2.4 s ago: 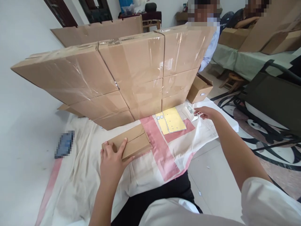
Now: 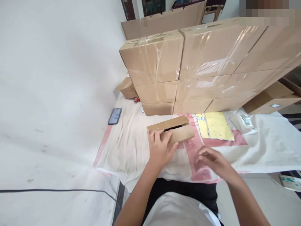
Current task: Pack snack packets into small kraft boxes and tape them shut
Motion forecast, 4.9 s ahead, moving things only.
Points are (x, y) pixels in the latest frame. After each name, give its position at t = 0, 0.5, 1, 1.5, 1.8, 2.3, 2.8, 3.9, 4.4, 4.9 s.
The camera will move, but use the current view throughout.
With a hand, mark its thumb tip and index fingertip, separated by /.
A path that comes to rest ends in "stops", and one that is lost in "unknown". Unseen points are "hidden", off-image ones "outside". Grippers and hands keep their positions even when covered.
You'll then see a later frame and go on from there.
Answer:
small kraft box: (172, 131) (169, 132) (169, 132) (168, 131) (169, 130) (169, 131) (169, 131) (170, 131) (168, 131) (161, 126)
piece of clear tape: hidden (163, 172) (161, 173) (151, 162) (151, 144) (156, 134) (154, 134) (156, 132) (154, 127) (154, 127)
left hand: (175, 142)/(171, 133) (166, 175)/(164, 171) (162, 171)/(159, 175) (149, 159)/(149, 164) (151, 141)/(149, 146) (155, 135)/(153, 136) (155, 133)/(153, 133) (154, 132)/(153, 125) (120, 121)/(115, 116) (117, 121)/(112, 119)
right hand: (198, 156)/(200, 159) (168, 172)/(167, 178) (164, 172)/(164, 177) (164, 135)/(159, 125) (164, 136)/(158, 127) (164, 135)/(158, 127) (163, 135)/(159, 127) (163, 135)/(159, 127) (165, 133)/(160, 125) (162, 129)/(156, 117)

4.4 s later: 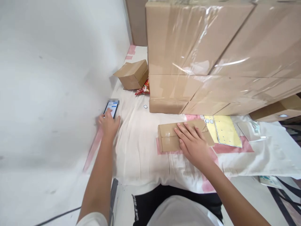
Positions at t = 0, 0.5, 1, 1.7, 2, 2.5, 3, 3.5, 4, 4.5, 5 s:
small kraft box: (183, 136) (175, 130) (175, 128) (177, 129) (178, 129) (177, 128) (178, 128) (179, 129) (181, 133) (186, 134) (212, 156)
left hand: (119, 117)/(113, 111) (115, 117)/(108, 114) (115, 116)/(106, 114) (115, 116)/(105, 114) (115, 116)/(105, 114) (115, 116)/(105, 114) (115, 116)/(105, 114) (116, 109)/(108, 104) (122, 106)/(117, 104) (175, 129)/(167, 117) (201, 143)/(187, 127)
right hand: (181, 139)/(174, 129) (177, 134)/(171, 119) (177, 134)/(171, 118) (179, 135)/(172, 119) (179, 134)/(173, 119) (178, 133)/(172, 118) (177, 132)/(172, 118) (175, 131)/(172, 121) (175, 137)/(173, 124) (198, 150)/(194, 126) (231, 183)/(225, 155)

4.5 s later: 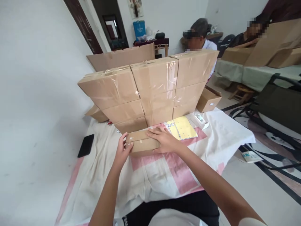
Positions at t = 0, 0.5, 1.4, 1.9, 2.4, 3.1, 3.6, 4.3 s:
small kraft box: (142, 143) (164, 153) (180, 155) (183, 154) (183, 156) (182, 153) (182, 150) (181, 150)
left hand: (132, 142)/(127, 134) (152, 145)/(145, 137) (162, 146)/(157, 138) unknown
right hand: (154, 152)/(146, 134) (180, 169)/(171, 147) (195, 178)/(193, 157) (193, 179)/(192, 156) (196, 179)/(194, 156) (197, 169)/(194, 150) (196, 165)/(194, 146) (195, 165)/(193, 147)

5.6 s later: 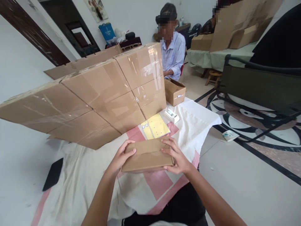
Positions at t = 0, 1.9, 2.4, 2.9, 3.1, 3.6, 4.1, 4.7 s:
small kraft box: (56, 136) (56, 136) (52, 132) outside (12, 211) (112, 178) (119, 175) (127, 175)
red snack packet: hidden (70, 137) (81, 133) (65, 175) outside (109, 179) stops
left hand: (137, 147)/(136, 143) (62, 138)/(54, 142) (57, 139)/(56, 140) outside outside (72, 204)/(80, 206) (82, 200)/(65, 198) outside/(100, 190)
right hand: (164, 169)/(162, 152) (65, 152)/(62, 145) (82, 135)/(87, 127) unknown

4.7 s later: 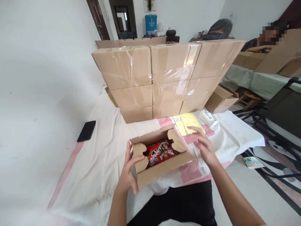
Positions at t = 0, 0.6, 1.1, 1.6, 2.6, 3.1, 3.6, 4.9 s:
small kraft box: (160, 157) (154, 147) (154, 136) stops
left hand: (140, 191)/(144, 158) (150, 156)/(152, 150) (163, 144)/(160, 131) (217, 125)/(219, 120) (207, 119)/(212, 113) (207, 118)/(211, 113) (214, 126)/(211, 113) (214, 124)/(212, 116)
right hand: (192, 143)/(184, 138) (177, 146)/(170, 146) (216, 121)/(213, 116) (213, 124)/(210, 120) (212, 123)/(221, 113) (212, 122)/(216, 115) (215, 116)/(216, 118) (240, 136)/(240, 140)

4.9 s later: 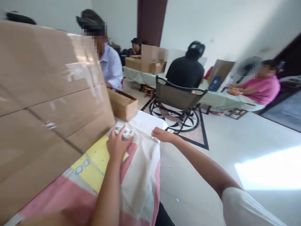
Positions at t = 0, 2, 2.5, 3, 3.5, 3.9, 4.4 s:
right hand: (153, 133)/(154, 137) (157, 134)/(160, 139) (154, 123)/(154, 129) (131, 130)/(136, 132) (132, 133)/(135, 135) stops

